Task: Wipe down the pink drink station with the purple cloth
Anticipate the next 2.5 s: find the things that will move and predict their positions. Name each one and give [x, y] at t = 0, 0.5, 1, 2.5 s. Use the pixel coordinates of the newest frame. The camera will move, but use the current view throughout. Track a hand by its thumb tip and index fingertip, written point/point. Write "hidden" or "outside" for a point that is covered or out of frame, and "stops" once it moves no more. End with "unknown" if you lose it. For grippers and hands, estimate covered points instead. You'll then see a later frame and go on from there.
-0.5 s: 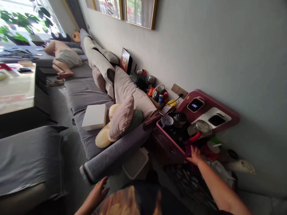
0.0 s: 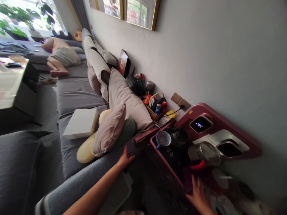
purple cloth: [189, 179] [188, 180] [182, 176] [160, 178]
flat dark red box: [146, 135] [146, 133] [143, 135] [140, 137]
left hand: [135, 156]/[129, 145] [141, 140]/[140, 135] [135, 142]/[133, 136] [101, 169]/[99, 163]
right hand: [189, 193]/[190, 174] [187, 193]/[192, 173] [188, 197]/[183, 175] [162, 186]/[159, 183]

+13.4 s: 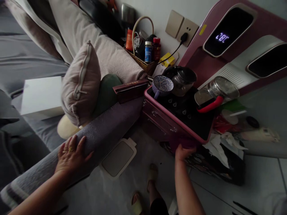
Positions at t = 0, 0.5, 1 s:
purple cloth: [179, 143] [179, 149] [160, 154]
right hand: [181, 143]/[195, 145] [179, 151]/[188, 145] [162, 160]/[163, 148]

